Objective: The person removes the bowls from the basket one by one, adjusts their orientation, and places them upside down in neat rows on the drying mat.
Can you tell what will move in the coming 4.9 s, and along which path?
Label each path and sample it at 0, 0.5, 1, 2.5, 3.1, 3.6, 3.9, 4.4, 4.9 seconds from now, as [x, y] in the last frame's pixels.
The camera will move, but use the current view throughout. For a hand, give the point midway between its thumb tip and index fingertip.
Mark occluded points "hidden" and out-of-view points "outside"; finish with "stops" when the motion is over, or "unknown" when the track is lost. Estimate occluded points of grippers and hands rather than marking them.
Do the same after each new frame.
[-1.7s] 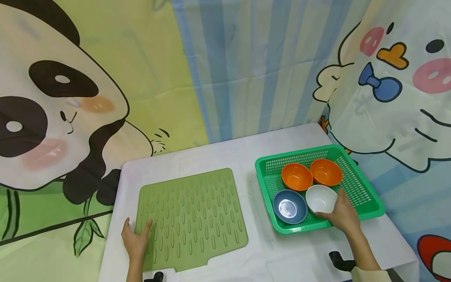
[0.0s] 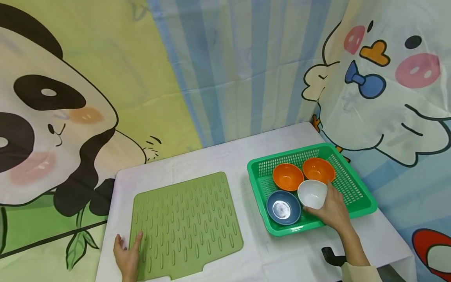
white bowl: [312, 194] [313, 192] [298, 183] [218, 189] [218, 194] [218, 196] [218, 196] [218, 195] [213, 198]
left hand: [123, 236] [126, 235] [130, 233] [206, 194] [218, 192] [219, 193] [220, 193] [214, 193] [202, 196]
right hand: [317, 195] [317, 192] [301, 182] [229, 188] [230, 195] [230, 196] [230, 196] [231, 194] [224, 198]

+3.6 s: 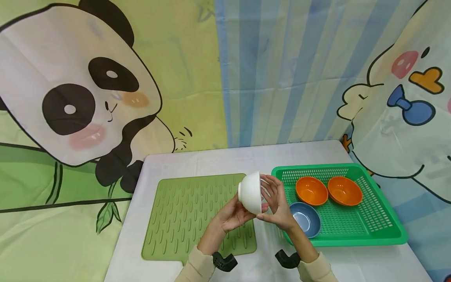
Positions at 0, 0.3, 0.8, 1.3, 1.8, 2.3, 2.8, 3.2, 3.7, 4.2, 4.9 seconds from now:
white bowl: [250, 193] [250, 193] [249, 192] [241, 195] [233, 201] [233, 201] [230, 195] [210, 191] [184, 191] [179, 194] [180, 195]
left hand: [248, 191] [249, 192] [242, 190] [229, 192] [224, 196] [223, 197] [219, 189] [199, 188] [175, 191] [171, 193] [172, 195]
right hand: [261, 195] [261, 195] [261, 194] [252, 197] [234, 201] [233, 202] [230, 195] [210, 190] [183, 191] [179, 193] [181, 195]

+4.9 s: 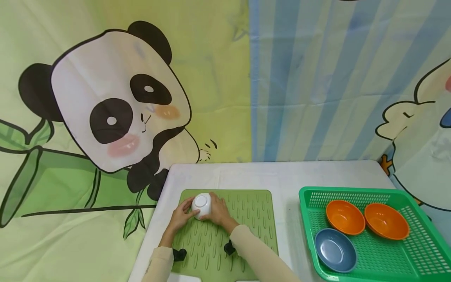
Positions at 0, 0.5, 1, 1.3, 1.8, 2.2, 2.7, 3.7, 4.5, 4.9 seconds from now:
blue bowl: [335, 251] [335, 251] [335, 251] [335, 251] [335, 251] [335, 251] [330, 245] [334, 245] [334, 243] [344, 233]
left hand: [194, 205] [195, 205] [193, 204] [183, 214] [178, 237] [181, 240] stops
right hand: [203, 206] [203, 206] [209, 203] [232, 206] [335, 226] [337, 249] [335, 250] [336, 250] [337, 247] [345, 238]

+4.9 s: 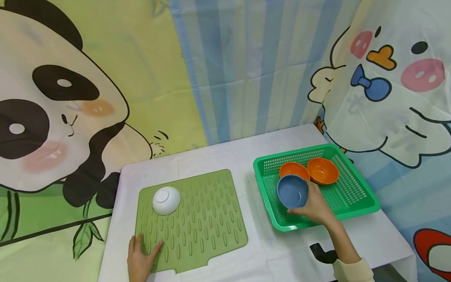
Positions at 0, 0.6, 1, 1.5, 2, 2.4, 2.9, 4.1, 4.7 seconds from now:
blue bowl: [292, 192] [270, 177] [248, 177] [233, 183] [231, 187] [229, 187] [226, 190] [215, 199] [200, 190]
left hand: [147, 241] [162, 219] [211, 195] [230, 191] [231, 191] [229, 191] [219, 192] [203, 198] [190, 188]
right hand: [295, 196] [275, 181] [255, 181] [240, 187] [237, 191] [235, 190] [233, 188] [215, 200] [202, 191]

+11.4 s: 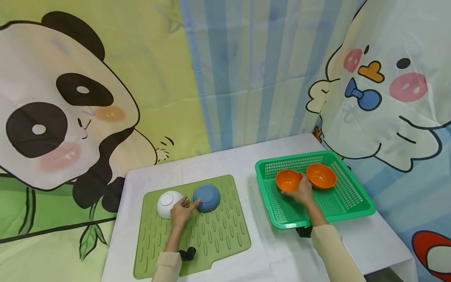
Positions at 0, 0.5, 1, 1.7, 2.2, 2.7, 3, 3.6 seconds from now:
orange bowl: [289, 181] [289, 177] [289, 174] [254, 170] [242, 173] [239, 177] stops
left hand: [190, 199] [204, 194] [250, 192] [245, 183] [239, 181] [237, 183] stops
right hand: [292, 183] [291, 179] [289, 176] [260, 172] [250, 175] [248, 178] stops

